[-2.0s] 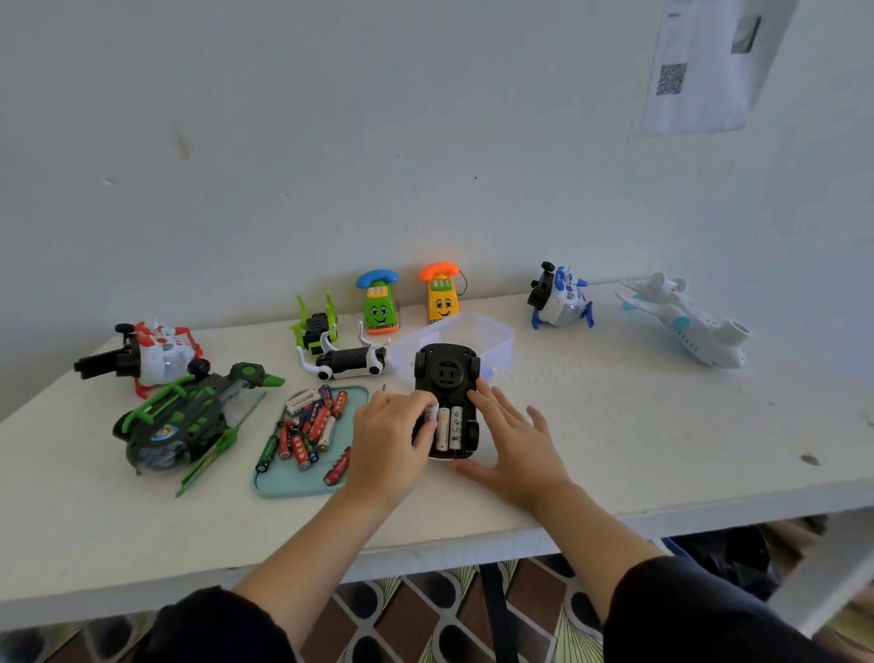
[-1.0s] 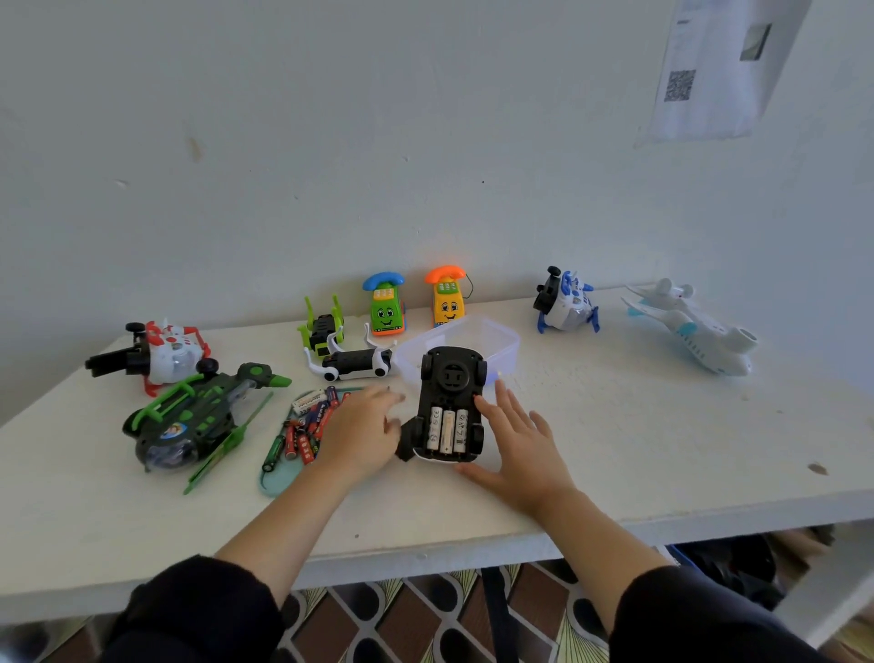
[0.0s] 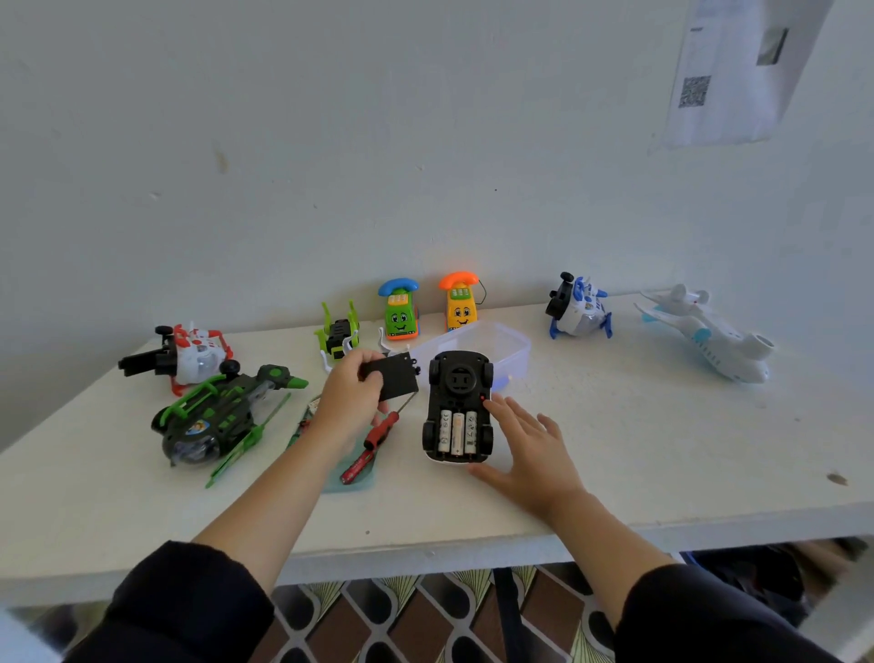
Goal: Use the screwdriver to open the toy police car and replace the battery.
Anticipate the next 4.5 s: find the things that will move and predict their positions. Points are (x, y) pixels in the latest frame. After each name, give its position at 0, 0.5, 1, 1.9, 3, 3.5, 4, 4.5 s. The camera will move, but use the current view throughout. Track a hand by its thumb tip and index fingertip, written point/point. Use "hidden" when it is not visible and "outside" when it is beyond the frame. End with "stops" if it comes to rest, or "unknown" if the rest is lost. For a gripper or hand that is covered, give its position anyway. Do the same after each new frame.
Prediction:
black battery cover: (391, 376) (415, 374) (431, 404) (460, 428) stops
red-handled screwdriver: (385, 425) (420, 434) stops
left hand: (371, 374)/(387, 361) (408, 385)/(408, 352) (425, 393)/(428, 365) (451, 415)/(460, 399) (451, 413)/(457, 384) (454, 426)/(459, 391) (460, 425)/(462, 393) (462, 418)/(460, 396)

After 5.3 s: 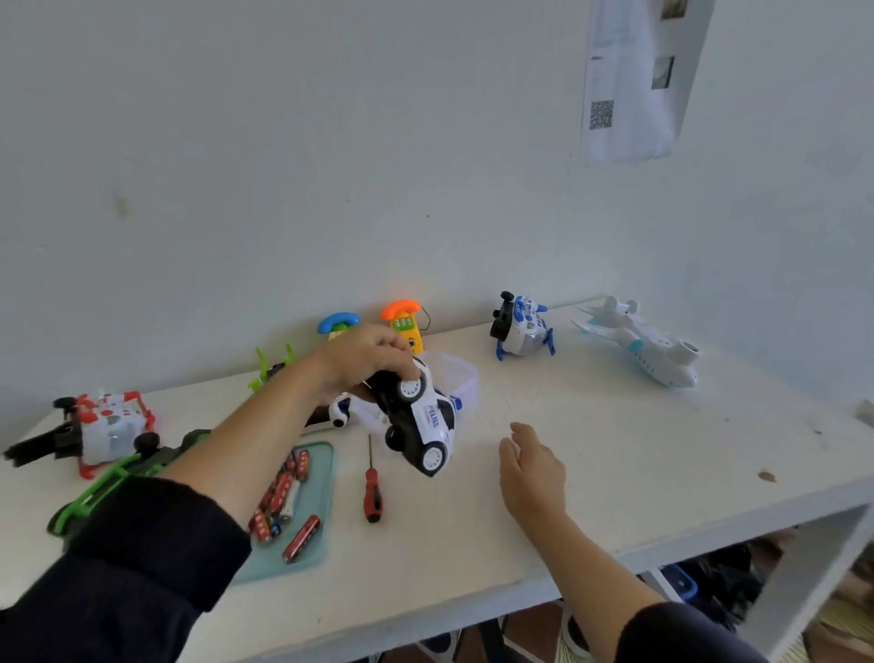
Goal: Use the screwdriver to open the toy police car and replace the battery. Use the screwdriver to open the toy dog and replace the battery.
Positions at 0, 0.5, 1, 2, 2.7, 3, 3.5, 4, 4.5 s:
white toy police car: (414, 414) (461, 301) (468, 320) (465, 328) stops
black and white toy dog: (328, 413) (328, 413) (328, 413) (328, 413) (328, 413) (326, 412) (319, 382) (418, 396) (440, 408)
white cover with barcode: hidden hidden hidden hidden hidden hidden hidden (409, 384) (431, 404)
clear plastic box: (445, 383) (445, 383) (445, 383) (445, 383) (445, 383) (445, 383) (451, 397) (534, 371) (536, 378)
blue and white toy helicopter: (522, 325) (522, 325) (526, 313) (551, 312) (545, 316) stops
left hand: (422, 378)/(413, 367) (485, 304)/(455, 292) (496, 328)/(459, 314) (442, 300)/(430, 295) (248, 416)/(243, 400) (322, 423)/(323, 397) (320, 390)/(315, 370) (394, 382)/(418, 378) (433, 398)/(439, 415)
right hand: (509, 436)/(511, 421) (550, 355)/(547, 329) (509, 331)/(516, 315) (495, 322)/(494, 315) (417, 401)/(432, 375) (387, 444)/(394, 409) (438, 428)/(450, 419) (480, 419)/(491, 386) (455, 441)/(458, 412)

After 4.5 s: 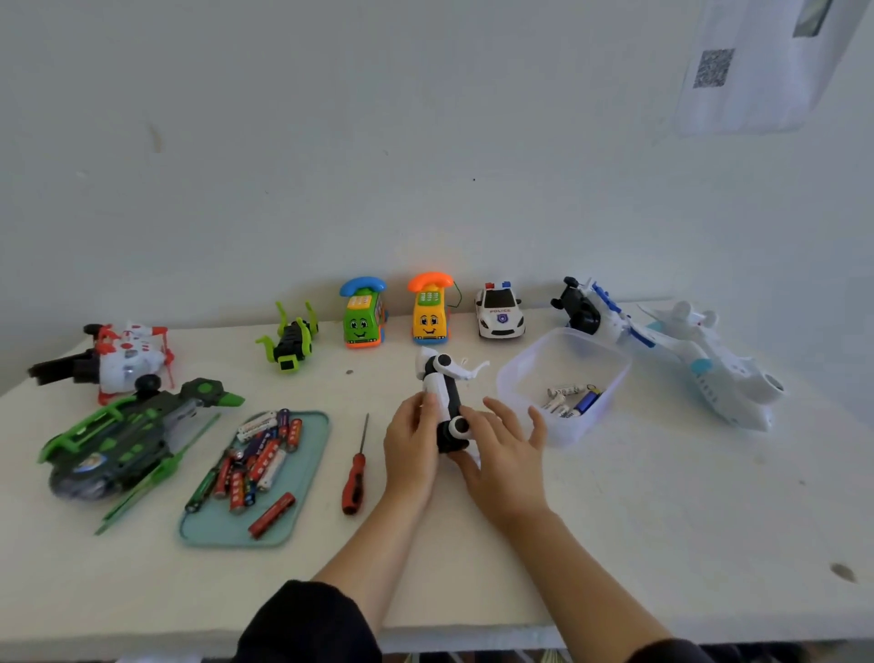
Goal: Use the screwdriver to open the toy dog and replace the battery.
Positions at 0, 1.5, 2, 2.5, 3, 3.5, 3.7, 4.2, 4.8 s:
black and white toy dog: (445, 402) (449, 411) (458, 406) (451, 411) (446, 418) (457, 410) (473, 400) (655, 329) (572, 376)
white cover with barcode: (434, 398) (439, 414) (449, 405) (447, 414) (437, 422) (430, 435) (439, 454) (546, 374) hidden
clear plastic box: (563, 384) (563, 384) (563, 384) (563, 384) (563, 384) (563, 384) (563, 384) (563, 384) (514, 381)
orange and black battery: hidden hidden hidden hidden hidden hidden hidden (643, 317) (560, 365)
orange and black battery: hidden hidden hidden hidden hidden hidden hidden (656, 318) (570, 366)
left hand: (436, 392)/(442, 410) (448, 399)/(449, 409) (454, 368)/(454, 395) (460, 383)/(450, 400) (450, 394)/(449, 408) (451, 410)/(449, 416) (459, 424)/(451, 420) (542, 339)/(537, 350) (436, 384)/(442, 381)
right hand: (454, 444)/(462, 412) (442, 471)/(466, 411) (442, 460)/(473, 403) (437, 465)/(469, 410) (433, 480)/(459, 416) (443, 469)/(471, 407) (446, 454)/(484, 397) (615, 354)/(667, 327) (544, 407)/(582, 371)

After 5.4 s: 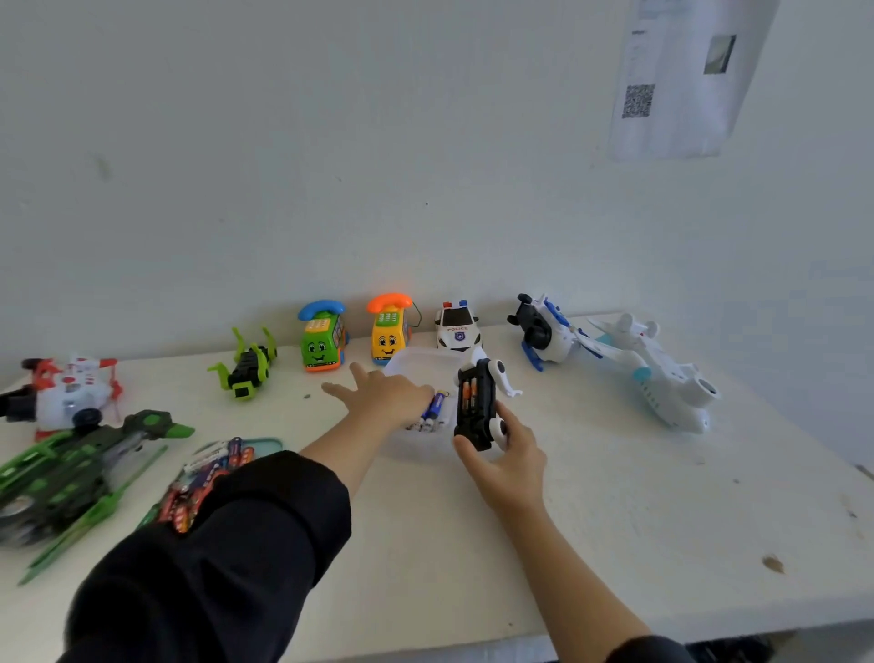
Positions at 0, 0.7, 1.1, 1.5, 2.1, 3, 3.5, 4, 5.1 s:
red-handled screwdriver: (301, 521) (301, 521) (279, 492) (418, 373) (435, 356) (444, 348) (454, 294) (438, 388) (405, 366)
black and white toy dog: (478, 402) (491, 397) (483, 407) (464, 411) (470, 412) (479, 408) (456, 412) (475, 412) (489, 401)
orange and black battery: (466, 394) (477, 387) (470, 399) (451, 404) (464, 405) (473, 400) (445, 409) hidden (480, 394)
orange and black battery: (474, 394) (485, 386) (478, 398) (461, 404) (474, 407) (483, 401) (454, 408) (477, 398) (486, 395)
left hand: (416, 388)/(394, 389) (329, 405)/(321, 416) (292, 471)/(284, 499) (432, 369)/(444, 371) (447, 361)/(450, 353) (451, 327)/(442, 326) (460, 272)/(445, 271) (470, 381)/(482, 361) (393, 348)/(394, 348)
right hand: (464, 441)/(487, 395) (463, 437)/(495, 393) (454, 449)/(502, 386) (445, 455)/(481, 394) (439, 447)/(478, 400) (455, 443)/(492, 394) (442, 458)/(470, 397) (446, 445)/(483, 391) (456, 443)/(502, 391)

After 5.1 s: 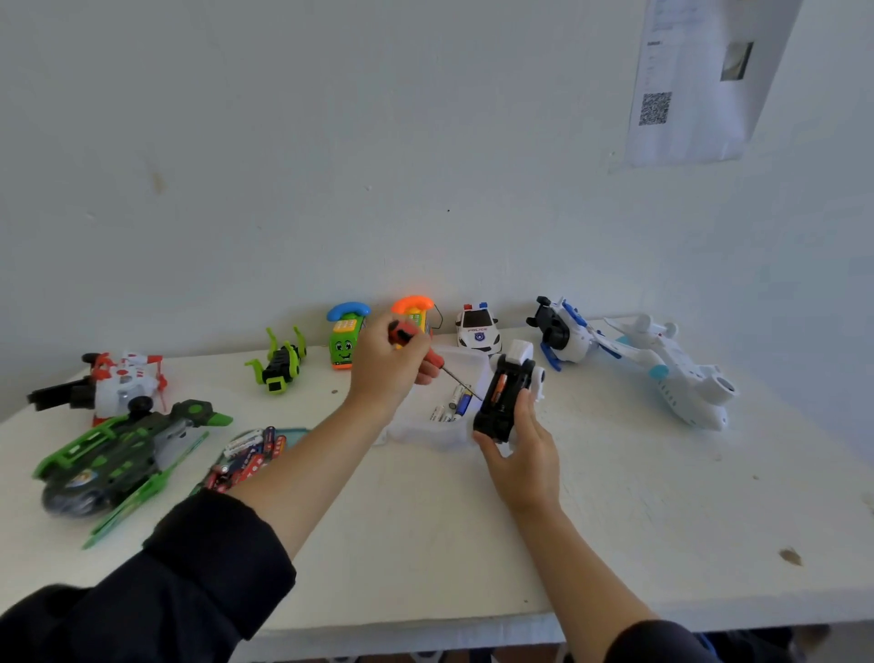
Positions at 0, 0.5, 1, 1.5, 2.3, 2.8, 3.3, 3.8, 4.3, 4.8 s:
red-handled screwdriver: (427, 355) (432, 375) (454, 406) (424, 480) (411, 400) (322, 472) (302, 481) stops
black and white toy dog: (507, 395) (503, 397) (504, 398) (506, 398) (503, 395) (474, 402) (362, 431) (336, 433) stops
orange and black battery: (498, 388) hidden hidden hidden hidden (401, 408) hidden hidden hidden hidden
left hand: (417, 340)/(417, 340) (418, 358)/(420, 360) (443, 391)/(429, 403) (435, 450)/(441, 445) (428, 389)/(422, 400) (319, 458)/(318, 455) (223, 411)/(248, 409) (231, 444)/(238, 448) (317, 405)/(316, 409) (330, 428)/(343, 421)
right hand: (475, 434)/(519, 386) (473, 437)/(515, 385) (475, 435)/(515, 387) (478, 434)/(522, 386) (472, 432)/(514, 383) (454, 451)/(485, 389) (334, 472)/(375, 414) (303, 475)/(352, 414) (302, 484)/(341, 418) (313, 486)/(343, 419)

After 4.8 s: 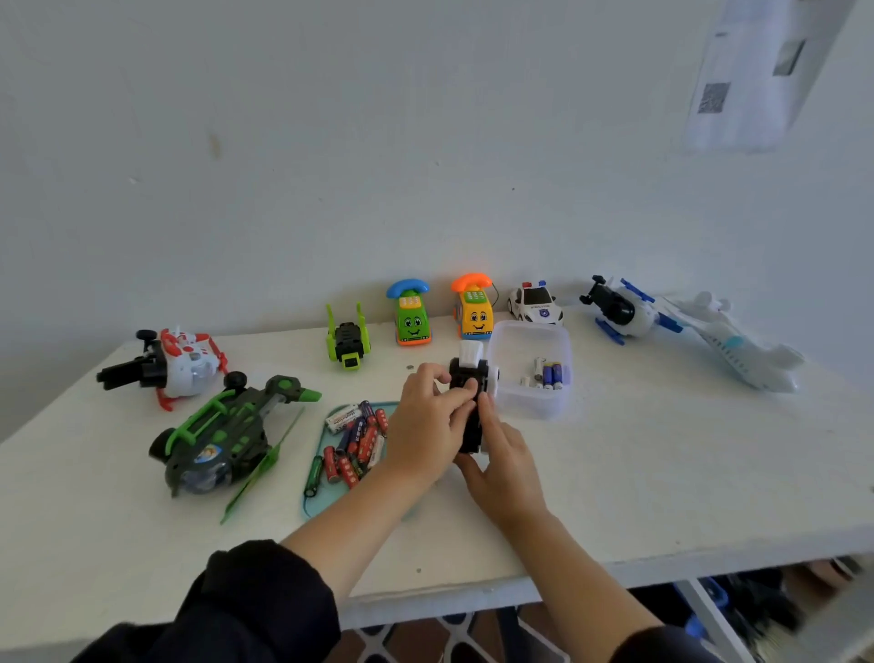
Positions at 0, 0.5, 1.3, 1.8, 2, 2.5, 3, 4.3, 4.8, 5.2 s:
black and white toy dog: (470, 399) (466, 401) (467, 400) (466, 400) (470, 401) (474, 400) (473, 400) (507, 387) (502, 390) (497, 389)
white cover with barcode: hidden hidden hidden hidden hidden hidden hidden (455, 382) (458, 359) (481, 373)
orange and black battery: (466, 392) (470, 395) (471, 394) (470, 396) (474, 394) (478, 391) (478, 392) (509, 380) (493, 382) hidden
orange and black battery: hidden hidden hidden (431, 393) (442, 393) (468, 391) (467, 390) (499, 379) (487, 380) hidden
left hand: (472, 395)/(471, 389) (377, 440)/(388, 421) (363, 429)/(374, 407) (424, 382)/(424, 377) (452, 382)/(454, 384) (468, 408)/(467, 385) (468, 394)/(459, 373) (448, 371)/(448, 359) (454, 337)/(457, 342) (494, 364)/(470, 351)
right hand: (447, 452)/(476, 387) (442, 445)/(477, 382) (444, 450)/(477, 384) (441, 449)/(477, 382) (445, 444)/(482, 381) (448, 440)/(485, 380) (449, 442)/(485, 381) (477, 427)/(516, 385) (472, 434)/(524, 387) (471, 436)/(520, 390)

